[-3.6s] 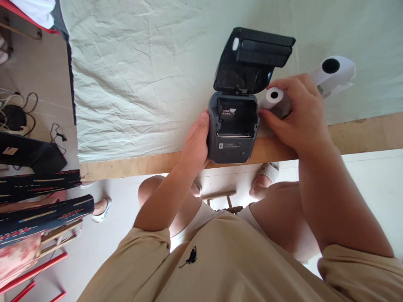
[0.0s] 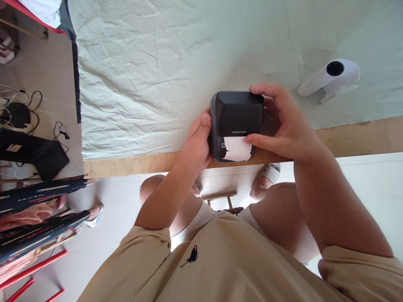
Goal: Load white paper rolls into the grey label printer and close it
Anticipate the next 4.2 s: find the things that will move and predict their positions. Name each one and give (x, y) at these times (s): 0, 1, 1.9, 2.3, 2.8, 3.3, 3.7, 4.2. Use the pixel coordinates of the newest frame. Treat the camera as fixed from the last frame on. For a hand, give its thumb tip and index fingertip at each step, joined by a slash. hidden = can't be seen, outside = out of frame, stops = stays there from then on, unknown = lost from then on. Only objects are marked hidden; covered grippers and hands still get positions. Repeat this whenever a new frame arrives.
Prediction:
white paper roll with narrow core: (237, 148) (247, 134) (279, 90) (275, 91) stops
white paper roll with wide black core: (326, 78) (326, 78) (326, 78) (326, 78) (312, 81) (251, 108) (241, 121) (240, 134)
left hand: (211, 103)/(228, 109) (223, 109)/(231, 115) (216, 105)/(225, 116) (216, 103)/(227, 115) (217, 106)/(224, 118) (218, 104)/(227, 115) (218, 102)/(228, 110) (241, 142)/(227, 111)
right hand: (241, 138)/(246, 94) (249, 135)/(242, 121) (265, 106)/(274, 84) (308, 81)/(336, 46) (299, 101)/(302, 67) (250, 116)/(250, 113) (259, 121)/(246, 127) (280, 102)/(287, 83)

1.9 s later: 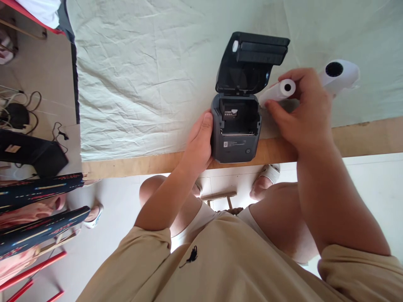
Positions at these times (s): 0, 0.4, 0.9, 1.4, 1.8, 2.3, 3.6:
white paper roll with wide black core: (332, 75) (332, 75) (311, 82) (250, 110) (240, 123) (240, 135) (244, 148)
left hand: (215, 106)/(224, 117) (215, 104)/(226, 116) (216, 107)/(223, 119) (217, 105)/(226, 116) (217, 103)/(227, 111) (240, 143)/(226, 112) (226, 105)/(234, 105)
right hand: (264, 107)/(273, 85) (307, 82)/(335, 47) (298, 101)/(301, 68) (249, 117)/(248, 114) (258, 122)/(245, 128) (279, 104)/(285, 84) (248, 125)/(268, 132)

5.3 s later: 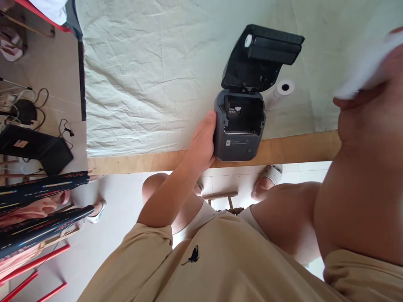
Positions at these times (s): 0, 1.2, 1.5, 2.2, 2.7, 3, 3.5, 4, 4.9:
white paper roll with narrow core: (280, 92) (282, 93) (278, 102) (273, 105) (252, 109) (246, 116) (241, 130) (241, 131) (242, 149)
white paper roll with wide black core: (368, 67) (327, 76) stops
left hand: (211, 107)/(231, 112) (207, 108)/(232, 112) (209, 108)/(230, 111) (211, 108)/(231, 114) (215, 105)/(230, 118) (213, 108)/(230, 119) (226, 110)/(230, 119) (244, 134)/(230, 109) (242, 139)/(231, 109)
right hand: (378, 62)/(360, 32) (271, 104)/(276, 81) (272, 115)/(268, 86) (268, 115)/(259, 92) (252, 113)/(243, 106) (259, 116)/(250, 121) (242, 137)/(241, 148) (246, 131)/(252, 130) (258, 121)/(256, 88)

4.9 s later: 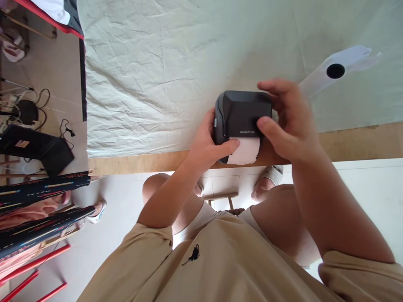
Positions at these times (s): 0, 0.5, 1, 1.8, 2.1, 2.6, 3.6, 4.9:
white paper roll with narrow core: (243, 150) (248, 149) (241, 148) (245, 130) (255, 122) (307, 92) (284, 96) (284, 96)
white paper roll with wide black core: (326, 78) (326, 78) (326, 78) (326, 78) (326, 78) (326, 78) (317, 80) hidden
left hand: (243, 140)/(231, 109) (234, 115)/(236, 104) (209, 101)/(228, 113) (219, 104)/(228, 123) (218, 102)/(227, 124) (213, 104)/(222, 119) (210, 108)/(222, 119) (212, 105)/(223, 119)
right hand: (259, 122)/(257, 88) (247, 129)/(250, 93) (248, 132)/(253, 92) (252, 121)/(247, 121) (257, 127)/(252, 107) (268, 105)/(283, 92) (297, 101)/(309, 68) unknown

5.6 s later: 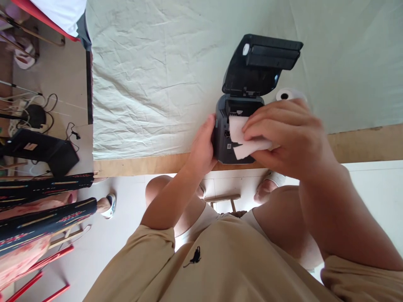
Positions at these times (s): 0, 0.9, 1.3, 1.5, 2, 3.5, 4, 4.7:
white paper roll with wide black core: (245, 134) (245, 150) (243, 151) (244, 150) (246, 150) (247, 131) (381, 66) (332, 81)
left hand: (217, 106)/(230, 122) (248, 132)/(231, 113) (238, 126)/(234, 112) (238, 127)/(235, 113) (233, 113)/(234, 112) (220, 109)/(233, 123) (220, 107)/(229, 120) (220, 103)/(231, 121)
right hand: (256, 135)/(250, 141) (281, 116)/(291, 140) (243, 126)/(275, 144) (242, 127)/(277, 143) (244, 126)/(276, 140) (252, 133)/(255, 127) (339, 63)/(361, 68) (280, 114)/(278, 81)

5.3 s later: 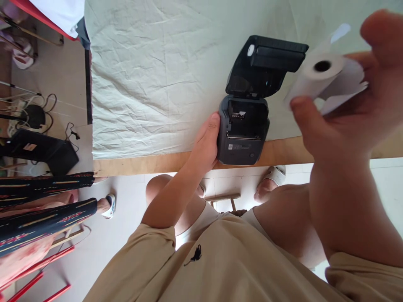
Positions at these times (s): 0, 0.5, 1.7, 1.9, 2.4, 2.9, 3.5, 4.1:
white paper roll with narrow core: (315, 81) (251, 127) (248, 149) (247, 149) (248, 149) (248, 147) (247, 147) (248, 128)
left hand: (215, 107)/(230, 118) (216, 109)/(229, 118) (245, 120)/(231, 107) (244, 117)/(235, 111) (240, 115)/(237, 105) (215, 104)/(234, 107) (220, 104)/(235, 116) (219, 107)/(232, 119)
right hand: (281, 114)/(338, 39) (251, 124)/(255, 131) (255, 127)/(251, 98) (252, 131)/(252, 97) (248, 133)/(254, 97) (249, 132)/(254, 95) (250, 131)/(253, 97) (272, 106)/(287, 94)

